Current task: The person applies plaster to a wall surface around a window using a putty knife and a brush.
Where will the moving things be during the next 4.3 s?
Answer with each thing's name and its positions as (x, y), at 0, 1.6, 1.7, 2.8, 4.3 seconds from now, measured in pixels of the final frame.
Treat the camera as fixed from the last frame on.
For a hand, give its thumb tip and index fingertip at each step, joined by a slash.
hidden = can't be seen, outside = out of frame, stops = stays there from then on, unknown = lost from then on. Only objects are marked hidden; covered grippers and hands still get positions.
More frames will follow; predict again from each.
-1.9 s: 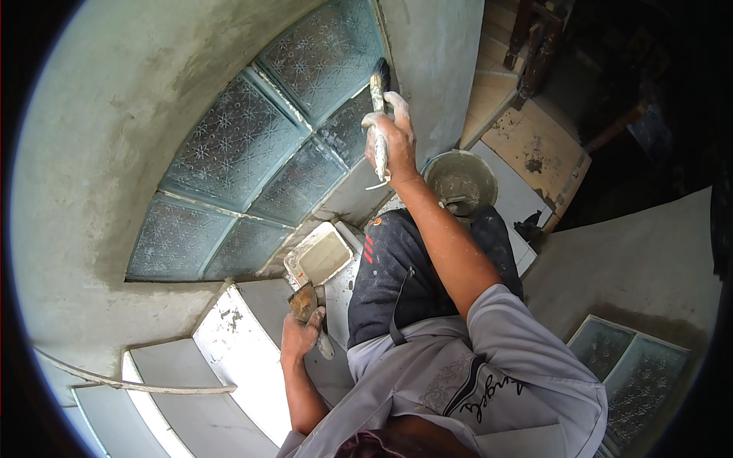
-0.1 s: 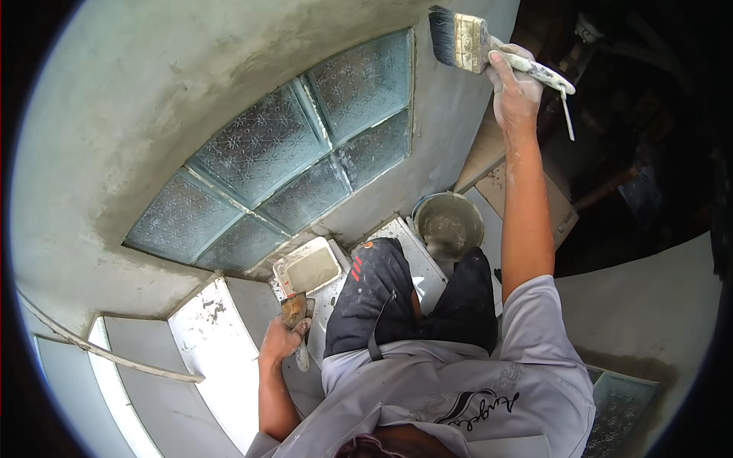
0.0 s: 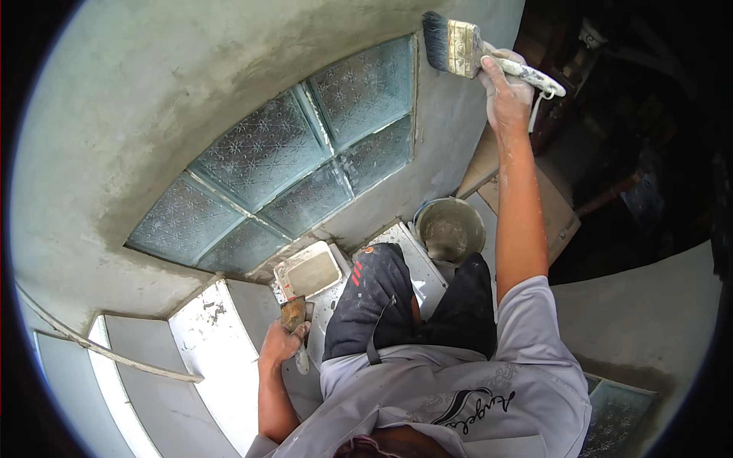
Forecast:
wide paintbrush with white handle: (484, 56) (303, 260) (301, 262) (485, 47) (463, 116)
right hand: (487, 59)/(498, 50) (297, 271)/(296, 262) (297, 271)/(297, 263) (490, 50)/(501, 45) (471, 120)/(478, 117)

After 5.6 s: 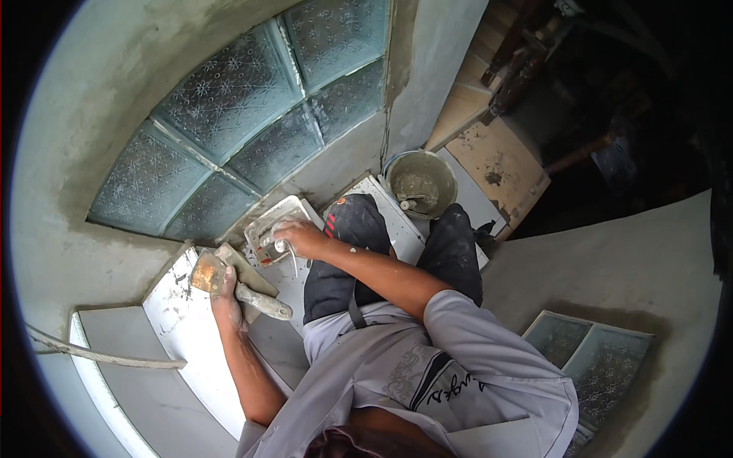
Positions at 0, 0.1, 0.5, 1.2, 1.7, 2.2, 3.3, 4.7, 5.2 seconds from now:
rusty putty knife: (233, 286) (232, 287) (280, 220) (402, 140) (383, 133) (378, 149) (365, 159) (387, 113) (391, 100)
flat rectangular plaster board: (250, 276) (249, 276) (303, 212) (310, 246) (306, 260) (305, 257) (261, 275) (282, 268) (285, 266)
left hand: (229, 266)/(228, 260) (226, 266)/(228, 258) (282, 198)/(287, 197) (301, 221)/(303, 219) (296, 238)/(298, 237) (292, 236)/(292, 235) (246, 255)/(251, 250) (269, 246)/(274, 245) (272, 245)/(277, 244)
right hand: (289, 246)/(274, 239) (294, 248)/(279, 245) (315, 253)/(316, 206) (396, 162)/(408, 149) (375, 152)/(387, 139) (376, 169)/(384, 150) (365, 182)/(368, 155) (378, 136)/(390, 114) (382, 124)/(395, 101)

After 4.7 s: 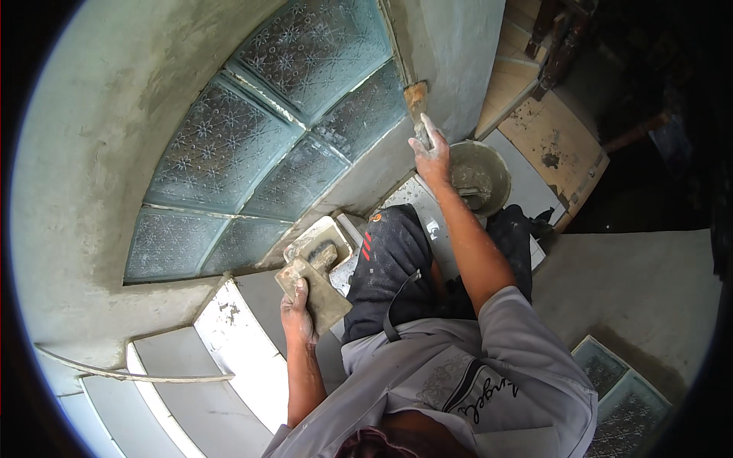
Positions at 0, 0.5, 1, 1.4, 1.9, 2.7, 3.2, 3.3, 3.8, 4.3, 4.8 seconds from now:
rusty putty knife: (418, 113) (419, 100) (416, 68) (416, 91) (408, 70) (421, 87) (358, 240) (342, 253) (319, 248) (386, 133) (373, 87)
flat rectangular plaster board: (316, 297) (319, 295) (322, 294) (325, 294) (328, 291) (329, 285) (288, 275) (291, 281) (295, 300) stops
left hand: (301, 278)/(308, 273) (304, 277)/(311, 272) (306, 276)/(315, 272) (310, 278)/(317, 271) (312, 276)/(318, 269) (310, 272)/(314, 261) (263, 258)/(287, 249) (264, 267)/(285, 260) (272, 287)/(289, 279) (269, 284)/(282, 276) (268, 285)/(282, 276)
right hand: (412, 141)/(422, 114) (413, 129)/(423, 101) (412, 99)/(423, 67) (409, 122)/(420, 93) (405, 103)/(413, 71) (433, 130)/(431, 95) (383, 252)/(372, 238) (356, 255)/(339, 235) (336, 257)/(337, 240) (397, 178)/(399, 138) (340, 130)/(381, 88)

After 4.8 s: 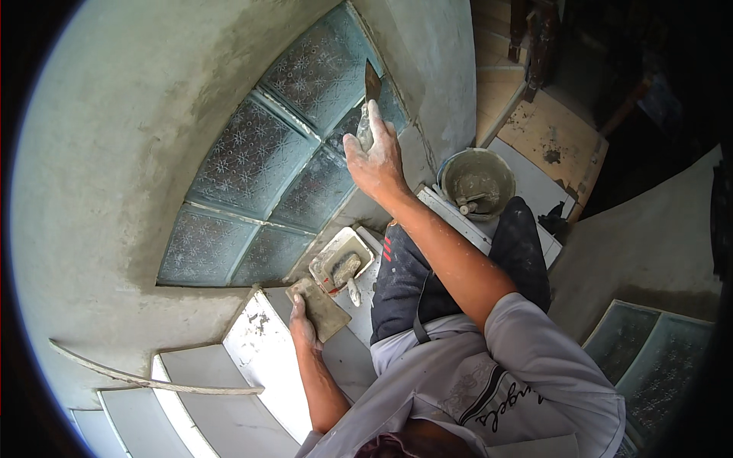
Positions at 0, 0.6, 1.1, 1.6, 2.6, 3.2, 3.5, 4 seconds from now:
rusty putty knife: (370, 101) (371, 97) (372, 92) (369, 92) (361, 70) (351, 53) (349, 47) (371, 215)
right hand: (348, 138)/(377, 102) (353, 137)/(377, 98) (352, 132)/(378, 95) (348, 132)/(375, 96) (332, 108)/(367, 71) (315, 92)/(355, 59) (310, 84)/(352, 49) (392, 236)/(386, 221)

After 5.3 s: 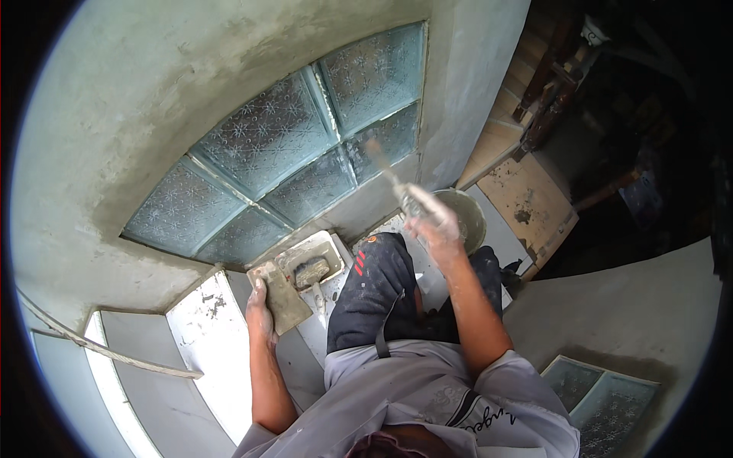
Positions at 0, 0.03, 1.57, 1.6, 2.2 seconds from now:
rusty putty knife: (394, 181) (420, 181) (345, 244) (339, 247) (349, 244)
right hand: (404, 226)/(398, 198) (417, 208)/(415, 177) (369, 252)/(361, 237) (361, 257)/(354, 245) (370, 254)/(362, 243)

